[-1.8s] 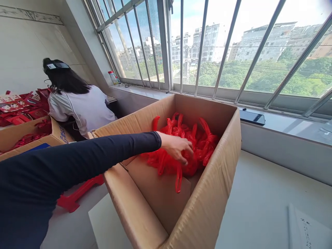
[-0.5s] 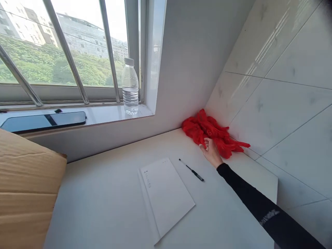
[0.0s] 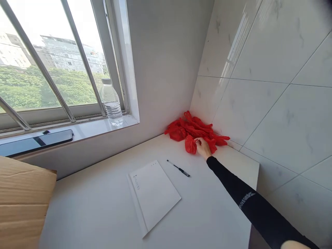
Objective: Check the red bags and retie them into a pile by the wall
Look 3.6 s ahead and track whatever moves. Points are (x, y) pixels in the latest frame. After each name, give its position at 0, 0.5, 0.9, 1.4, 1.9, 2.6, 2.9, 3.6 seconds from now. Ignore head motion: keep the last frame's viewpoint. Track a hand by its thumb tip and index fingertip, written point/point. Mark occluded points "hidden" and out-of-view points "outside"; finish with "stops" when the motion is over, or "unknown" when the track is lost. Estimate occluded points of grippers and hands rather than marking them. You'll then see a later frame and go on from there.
knotted red plastic bag: (191, 145) (201, 221) outside (138, 240) (132, 244) outside outside outside
right hand: (193, 140)/(194, 139) (213, 182)/(212, 188) outside/(178, 242) (160, 218)/(152, 203) (154, 226)/(151, 208) (149, 244)/(148, 231) (150, 245)/(150, 231) (155, 238)/(153, 225)

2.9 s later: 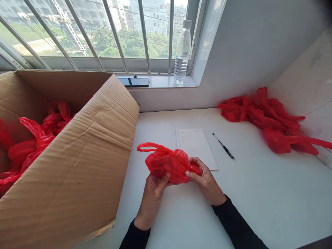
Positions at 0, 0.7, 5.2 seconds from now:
knotted red plastic bag: (278, 141) (278, 141) (172, 175)
left hand: (170, 171)/(171, 167) (164, 171)/(159, 156) (174, 169)/(178, 171)
right hand: (188, 170)/(187, 163) (193, 168)/(191, 161) (187, 163)/(184, 155)

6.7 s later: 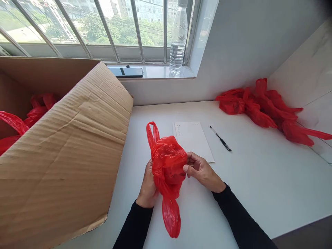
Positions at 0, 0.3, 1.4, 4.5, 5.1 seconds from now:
knotted red plastic bag: (169, 166) (176, 164) (182, 153) hidden hidden
knotted red plastic bag: (259, 116) (259, 116) (259, 116) (261, 104) (234, 116)
left hand: (168, 162)/(169, 161) (168, 159)/(172, 158) (174, 167)/(176, 152) unknown
right hand: (184, 166)/(180, 160) (189, 157)/(183, 156) (190, 159)/(189, 145) (257, 106)/(264, 104) (236, 118)/(226, 122)

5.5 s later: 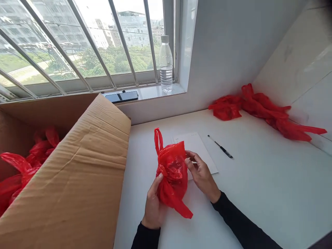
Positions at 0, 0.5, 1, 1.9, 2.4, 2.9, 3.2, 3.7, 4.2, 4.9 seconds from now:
knotted red plastic bag: (173, 174) (181, 178) (182, 175) (179, 174) (177, 174) (175, 173) (176, 173) (177, 170) (180, 170) (177, 165)
left hand: (164, 173)/(169, 172) (168, 173)/(176, 176) (174, 175)/(173, 164) (173, 173)/(177, 171) (175, 174)/(177, 170) (174, 174)/(173, 168) (171, 173)/(173, 173) (170, 175)/(174, 172) (177, 182)/(179, 170) (181, 182)/(179, 168)
right hand: (188, 158)/(184, 152) (191, 161)/(189, 163) (193, 161)/(189, 152) (189, 166)/(186, 166) (187, 168)/(185, 169) (185, 172)/(181, 170) (186, 172)/(184, 172) (188, 167)/(185, 169) (191, 163)/(186, 162) (187, 170)/(184, 167)

